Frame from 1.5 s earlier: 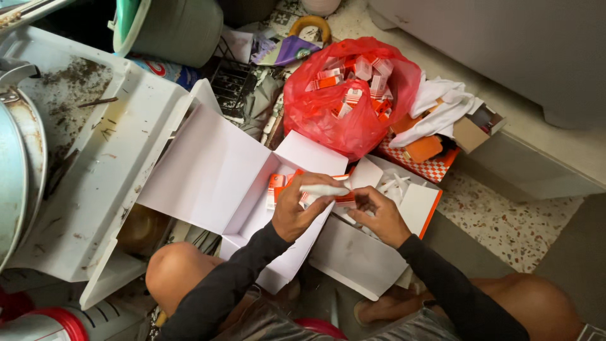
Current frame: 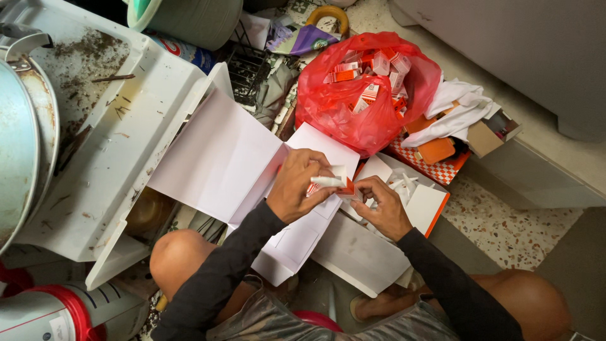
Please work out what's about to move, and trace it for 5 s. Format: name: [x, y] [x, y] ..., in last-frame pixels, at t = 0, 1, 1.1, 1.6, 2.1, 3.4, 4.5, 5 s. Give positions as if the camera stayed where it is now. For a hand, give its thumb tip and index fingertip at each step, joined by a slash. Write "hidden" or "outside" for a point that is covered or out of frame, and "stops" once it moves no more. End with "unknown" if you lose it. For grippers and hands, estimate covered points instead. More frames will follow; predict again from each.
small orange and white carton: [343, 184] [348, 186] [351, 191] [352, 198] [349, 196] [298, 180] [301, 194] [290, 190]
small white glue bottle: hidden hidden hidden hidden hidden [403, 183] hidden [361, 202]
left hand: [337, 188]/[331, 178] [344, 191]/[344, 172] [347, 196]/[348, 178] [348, 199]/[351, 187] [345, 195]/[349, 180] [296, 171]/[291, 164] [318, 170]/[316, 166] [356, 212]/[357, 197]
right hand: [351, 203]/[354, 187] [359, 194]/[373, 166] [363, 193]/[367, 175] [364, 191]/[376, 180] [358, 189]/[359, 186] [404, 186]/[404, 180] [394, 188]/[393, 188] [371, 195]/[371, 186]

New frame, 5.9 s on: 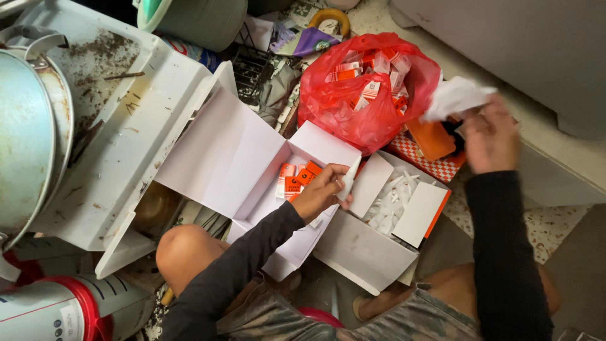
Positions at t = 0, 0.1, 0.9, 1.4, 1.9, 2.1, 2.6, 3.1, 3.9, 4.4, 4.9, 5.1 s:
white cloth: [456, 99] [484, 96] [365, 166] [368, 177] [366, 185] [362, 184] [354, 182] [361, 177] [358, 179] [358, 175] [374, 159] [359, 167]
left hand: [342, 184]/[349, 173] [340, 183]/[346, 172] [341, 182]/[339, 175] [338, 169]/[342, 162] [344, 176]/[347, 170] [347, 185]/[348, 175] [338, 181]/[339, 165] [348, 186]/[348, 170] [347, 187]/[348, 168] [346, 187]/[344, 170] [342, 182]/[342, 166] [343, 181]/[345, 158]
right hand: [482, 112]/[483, 92] [527, 104]/[518, 81] [334, 184]/[342, 169] [364, 156]/[371, 153] [357, 169]/[361, 164] [346, 180]/[354, 162] [343, 180]/[353, 173] [363, 160]/[366, 151] [348, 173]/[358, 160] [343, 176]/[352, 170] [378, 148]/[377, 147] [356, 167]/[362, 147]

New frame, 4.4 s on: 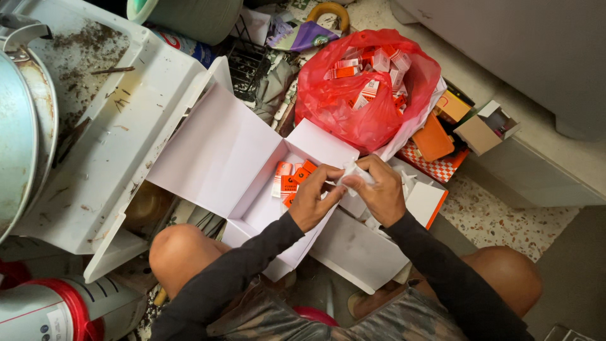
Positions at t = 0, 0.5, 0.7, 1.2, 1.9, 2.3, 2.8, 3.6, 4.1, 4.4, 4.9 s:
small white glue bottle: [343, 180] [344, 171] [348, 168] [350, 182] [350, 171] [330, 158] [333, 165] [340, 167] [341, 169] [348, 163] [346, 182]
white cloth: [358, 176] [374, 160] [359, 168] [365, 171] [359, 177] [367, 169] [347, 174] [357, 175] [353, 177] [354, 176] [357, 172]
left hand: [345, 189]/[343, 171] [342, 183]/[342, 167] [342, 182]/[345, 159] [352, 195]/[351, 172] [349, 194]/[349, 168] [330, 169]/[326, 151] [332, 179]/[331, 166] [336, 173]/[346, 160] [341, 184]/[344, 169] [338, 180]/[342, 161] [344, 191]/[344, 177]
right hand: [342, 177]/[352, 172] [378, 150]/[378, 148] [356, 169]/[362, 148] [369, 160]/[368, 170] [359, 172]/[370, 163] [335, 190]/[341, 185] [344, 183]/[348, 178] [337, 187]/[338, 183] [348, 175]/[351, 170] [348, 174]/[355, 157] [352, 172]/[359, 160]

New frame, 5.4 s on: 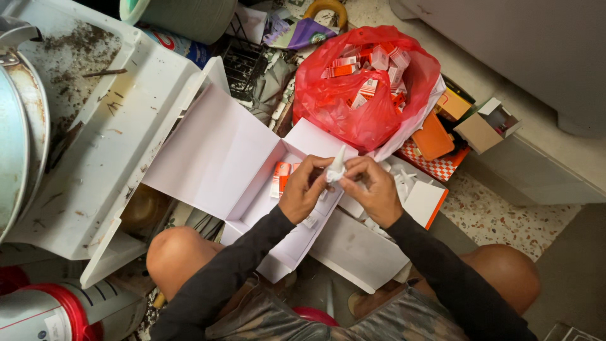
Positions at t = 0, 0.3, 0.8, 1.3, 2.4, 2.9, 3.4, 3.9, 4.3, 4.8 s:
small white glue bottle: [337, 165] [345, 165] [336, 171] [316, 156] [310, 145] [315, 147] [341, 176] [343, 191] [352, 211] [353, 212]
white cloth: [348, 174] [350, 170] [349, 173] [449, 99] [439, 114] stops
small orange and white carton: hidden hidden hidden hidden hidden [398, 95] [378, 147] [359, 181] stops
left hand: [327, 175]/[331, 162] [336, 181]/[339, 161] [339, 179]/[333, 164] [316, 159]/[315, 153] [316, 156]/[308, 139] [319, 160]/[311, 142] [345, 189]/[341, 173] [344, 199]/[340, 187] [344, 213]/[348, 202] [347, 216]/[349, 203]
right hand: [338, 181]/[346, 172] [344, 174]/[353, 165] [338, 180]/[343, 168] [490, 105]/[513, 102] [373, 125]/[378, 105] [392, 104]/[396, 99] [368, 160]/[379, 136] [363, 192]/[370, 184] [359, 189]/[372, 181] [357, 187]/[357, 168]

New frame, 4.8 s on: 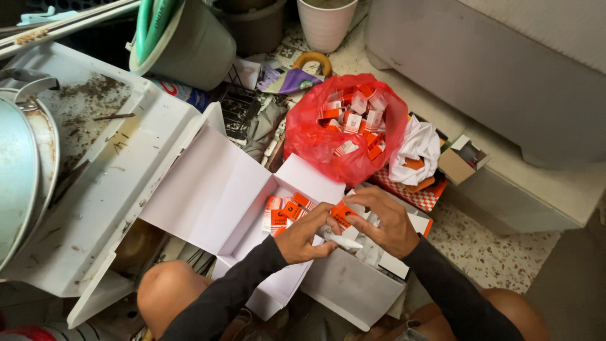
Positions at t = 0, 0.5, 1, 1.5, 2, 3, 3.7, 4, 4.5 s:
small white glue bottle: [343, 242] [325, 203] [330, 207] [322, 209] [323, 210] hidden hidden hidden hidden
small orange and white carton: [345, 213] [342, 212] [324, 234] [335, 229] [335, 225] [335, 216] [330, 213] [330, 212] [286, 201]
left hand: [338, 246]/[339, 233] [325, 212]/[320, 199] [328, 215]/[327, 197] [329, 217]/[323, 204] [328, 221]/[325, 208] [333, 218]/[334, 199] [329, 216]/[333, 199] [328, 215]/[328, 203] [283, 192]/[275, 190]
right hand: [346, 217]/[345, 199] [336, 224]/[336, 193] [326, 239]/[330, 200] [333, 231]/[340, 203] [331, 225]/[337, 208] [357, 198]/[361, 174] [340, 212]/[339, 203] [336, 215]/[334, 209] [381, 216]/[379, 208]

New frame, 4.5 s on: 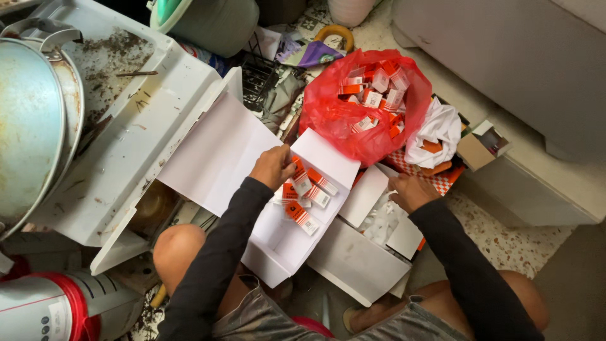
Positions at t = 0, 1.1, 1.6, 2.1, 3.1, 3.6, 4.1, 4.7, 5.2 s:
white cloth: [435, 134] [435, 134] [435, 134] [435, 134] [443, 122] [353, 183] [347, 189] [347, 190] [347, 204]
small orange and white carton: [298, 175] [310, 187] [315, 190] [306, 187] hidden hidden hidden hidden hidden
small white glue bottle: hidden hidden [377, 222] [362, 186] [338, 160] [355, 166] [346, 159] [351, 171] [340, 166]
left hand: [295, 166]/[287, 163] [308, 185]/[303, 180] [316, 178]/[313, 174] [355, 197]/[356, 179] [332, 168]/[334, 165] [342, 182]/[343, 167] [339, 182]/[337, 165] [338, 183]/[344, 164] [335, 176]/[342, 169]
right hand: [392, 197]/[391, 189] [386, 219]/[375, 207] [378, 229]/[375, 221] [363, 189]/[369, 176] [458, 125]/[465, 124] [365, 172]/[371, 162] [359, 175]/[359, 171] [346, 187]/[358, 184] [346, 198]/[343, 190]

